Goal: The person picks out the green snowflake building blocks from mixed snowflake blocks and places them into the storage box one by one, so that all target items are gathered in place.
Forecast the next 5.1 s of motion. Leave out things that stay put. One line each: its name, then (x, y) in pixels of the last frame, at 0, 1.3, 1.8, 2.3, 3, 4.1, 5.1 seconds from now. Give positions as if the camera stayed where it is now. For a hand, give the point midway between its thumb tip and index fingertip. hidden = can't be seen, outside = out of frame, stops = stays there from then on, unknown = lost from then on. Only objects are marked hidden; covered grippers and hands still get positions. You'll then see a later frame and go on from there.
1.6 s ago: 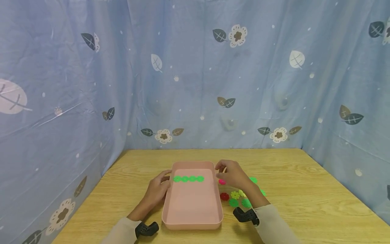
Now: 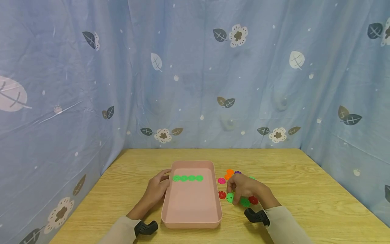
green snowflake block: (230, 198) (217, 172) (209, 173) (207, 177) stops
right hand: (234, 201) (219, 171) (210, 173) (208, 176) (209, 176) (214, 166) (233, 175)

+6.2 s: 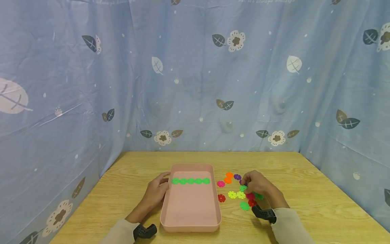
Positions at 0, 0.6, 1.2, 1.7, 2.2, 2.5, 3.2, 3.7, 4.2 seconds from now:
green snowflake block: (243, 188) (244, 186) (239, 177) (224, 171) (204, 167) (193, 172) (178, 187) (176, 189) (176, 189)
right hand: (245, 192) (245, 189) (240, 177) (224, 170) (205, 166) (194, 172) (180, 186) (179, 189) (181, 183)

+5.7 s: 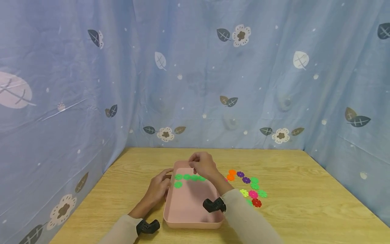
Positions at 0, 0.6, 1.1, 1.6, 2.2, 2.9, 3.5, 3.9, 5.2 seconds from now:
green snowflake block: (250, 203) (250, 203) (250, 203) (250, 203) (250, 203) (247, 203) (246, 201) (243, 199) (201, 176)
right hand: (189, 164) (201, 162) (220, 165) (233, 173) (242, 187) (248, 206) (250, 205) (246, 200) (201, 177)

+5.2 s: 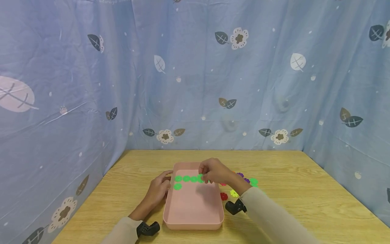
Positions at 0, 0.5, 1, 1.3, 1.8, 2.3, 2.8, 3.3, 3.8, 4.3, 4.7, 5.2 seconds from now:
green snowflake block: (201, 178) (191, 182) (186, 185) stops
right hand: (201, 179) (192, 181) (190, 186) (190, 186) (188, 187) (187, 183) (191, 173) (204, 169) (223, 167) (243, 168) (252, 174) (255, 181)

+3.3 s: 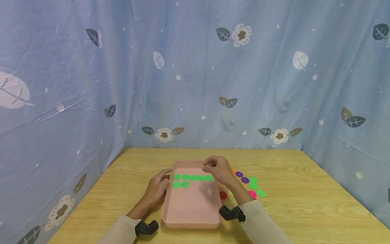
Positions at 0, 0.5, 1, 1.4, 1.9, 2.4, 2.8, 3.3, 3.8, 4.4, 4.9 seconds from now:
green snowflake block: (253, 180) (253, 180) (253, 180) (253, 180) (254, 181) (254, 181) (254, 178) (247, 169) (227, 168) (208, 169) (196, 178)
right hand: (204, 169) (224, 167) (243, 168) (252, 174) (255, 181) (255, 181) (255, 178) (248, 169) (227, 169) (207, 169) (197, 178)

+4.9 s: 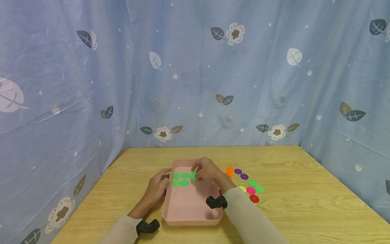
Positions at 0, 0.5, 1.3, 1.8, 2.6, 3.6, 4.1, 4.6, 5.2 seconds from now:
right hand: (196, 176) (195, 181) (194, 184) (195, 184) (195, 173) (218, 168) (233, 171) (246, 177) (251, 184)

